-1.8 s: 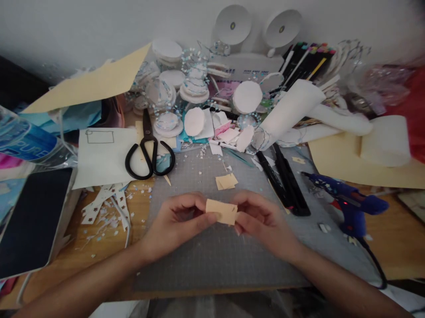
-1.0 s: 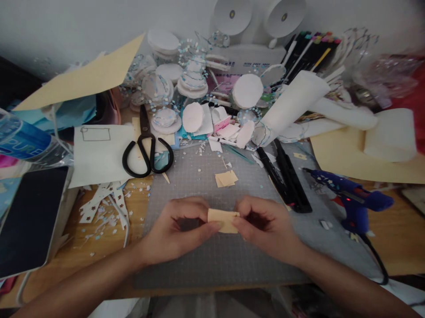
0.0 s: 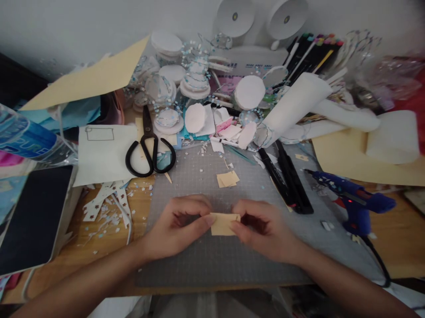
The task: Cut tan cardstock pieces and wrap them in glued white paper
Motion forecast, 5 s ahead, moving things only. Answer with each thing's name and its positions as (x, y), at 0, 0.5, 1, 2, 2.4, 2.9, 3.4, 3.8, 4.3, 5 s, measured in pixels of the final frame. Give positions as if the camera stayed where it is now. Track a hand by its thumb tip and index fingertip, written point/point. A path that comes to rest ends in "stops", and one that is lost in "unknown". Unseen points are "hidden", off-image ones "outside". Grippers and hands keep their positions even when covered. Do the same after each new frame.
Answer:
tan cardstock piece with pen mark: (225, 224) (224, 220) (205, 212) (201, 197) (201, 199) (202, 199) (222, 227) (222, 227) (217, 227) (210, 227)
plain tan cardstock piece: (226, 179) (226, 179) (226, 179) (224, 185) (221, 186) (225, 188) (224, 208) (218, 214) (214, 215) (237, 193)
left hand: (219, 216)/(214, 236) (219, 223)/(219, 222) (202, 197)/(194, 214) (197, 197)/(206, 190) (193, 198)/(203, 196) (193, 197)/(203, 196) (212, 210)/(211, 204) (210, 210)/(201, 206) (208, 209)/(203, 207) (211, 222)/(220, 222)
right hand: (229, 225)/(239, 235) (229, 220)/(238, 230) (255, 182)/(259, 209) (236, 187)/(229, 184) (231, 193)/(231, 196) (233, 192)/(231, 197) (221, 213)/(233, 207) (234, 196)/(233, 196) (235, 214)/(208, 208) (246, 183)/(243, 186)

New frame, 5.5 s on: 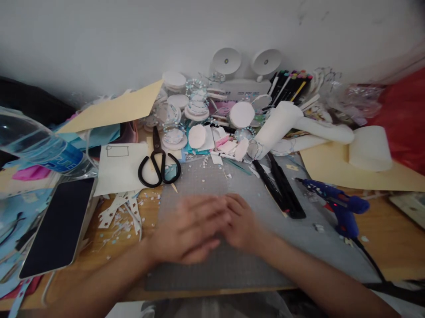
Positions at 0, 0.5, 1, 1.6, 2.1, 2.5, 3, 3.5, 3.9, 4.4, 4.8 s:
plain tan cardstock piece: hidden hidden hidden hidden (205, 217) (236, 204) (270, 169) (248, 231) (235, 259) (287, 167) (276, 177)
left hand: (217, 239)/(233, 222) (214, 234)/(227, 210) (208, 203)/(223, 222) (225, 221)/(228, 219) (210, 201)/(208, 213) (171, 168)/(174, 175) (168, 165)/(168, 171) (219, 220)/(219, 207) (209, 212)/(215, 215) (178, 174)/(180, 185) (160, 173)/(158, 180)
right hand: (210, 221)/(206, 220) (204, 243)/(197, 239) (207, 253)/(202, 256) (199, 251)/(199, 250) (208, 241)/(208, 248) (247, 201)/(240, 203) (269, 171)/(255, 157) (228, 210)/(216, 221) (229, 245)/(227, 246) (297, 174)/(293, 169) (275, 174)/(270, 175)

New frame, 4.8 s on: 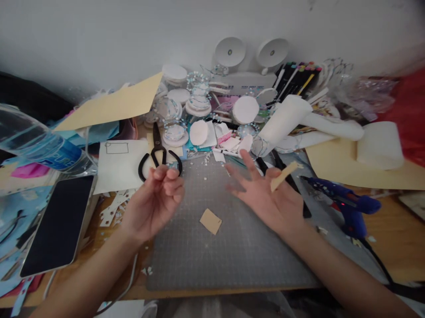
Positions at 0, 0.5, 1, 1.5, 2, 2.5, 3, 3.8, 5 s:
tan cardstock piece with pen mark: (211, 221) (211, 221) (211, 221) (211, 221) (210, 211) (209, 205) (208, 201) (202, 190) hidden
plain tan cardstock piece: (284, 176) (312, 252) (261, 220) (232, 202) (220, 213) (235, 186) (224, 202) (220, 215) (208, 209)
left hand: (160, 172)/(158, 178) (174, 174)/(174, 191) (194, 190)/(198, 182) (212, 214)/(216, 184) (218, 231)/(222, 202) (210, 211)/(217, 204) (207, 204)/(208, 199) (221, 233)/(222, 206) (210, 227)/(208, 199)
right hand: (283, 173)/(278, 174) (289, 228)/(297, 244) unknown

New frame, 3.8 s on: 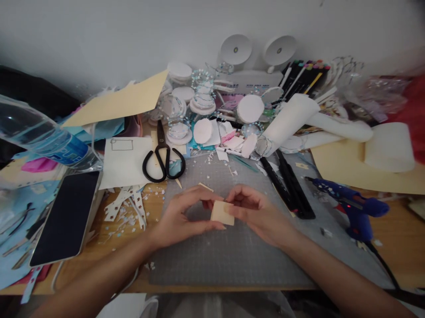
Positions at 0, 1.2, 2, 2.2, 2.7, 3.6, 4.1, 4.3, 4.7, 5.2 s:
plain tan cardstock piece: (223, 213) (212, 206) (213, 210) (216, 212) (212, 207) (218, 216) stops
small tan cardstock piece: hidden (233, 182) (229, 161) stops
blue hot glue gun: (351, 204) (351, 204) (351, 204) (352, 204) outside (281, 214) (261, 212) (260, 213) (263, 213) (258, 214)
left hand: (225, 230)/(225, 204) (214, 223)/(213, 196) (214, 230)/(209, 199) (217, 234)/(213, 203) (211, 206)/(217, 188) (218, 229)/(218, 207) (214, 221)/(215, 212) stops
right hand: (229, 209)/(231, 203) (237, 183)/(237, 177) (384, 248)/(387, 250) (351, 222)/(359, 224) (367, 204)/(395, 213) (275, 222)/(283, 211) (265, 217)/(269, 209) (266, 218)/(269, 208) (268, 219)/(270, 211) (269, 218)/(269, 214)

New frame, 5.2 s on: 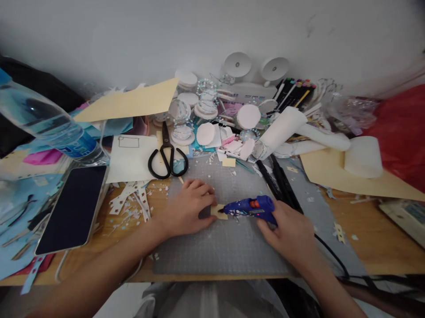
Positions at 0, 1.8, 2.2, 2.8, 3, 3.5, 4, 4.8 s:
plain tan cardstock piece: (219, 212) (220, 213) (219, 214) (222, 199) (222, 200) (218, 204) (223, 210) (223, 210)
small tan cardstock piece: (229, 162) (229, 162) (229, 162) (227, 161) (232, 159) (237, 196) (229, 206) (226, 206)
blue hot glue gun: (255, 208) (352, 214) stops
left hand: (215, 216)/(216, 209) (215, 217)/(219, 208) (215, 216)/(221, 210) (217, 197)/(217, 191) (217, 196)/(217, 190) (216, 194)/(217, 190) (219, 198)/(222, 194) (223, 203)/(216, 205)
right hand: (265, 213)/(264, 210) (335, 218)/(351, 221) (362, 229)/(391, 225) (235, 166)/(229, 163) (239, 165)/(234, 166) (242, 192)/(245, 199) (234, 202)/(242, 204) (235, 198)/(235, 201)

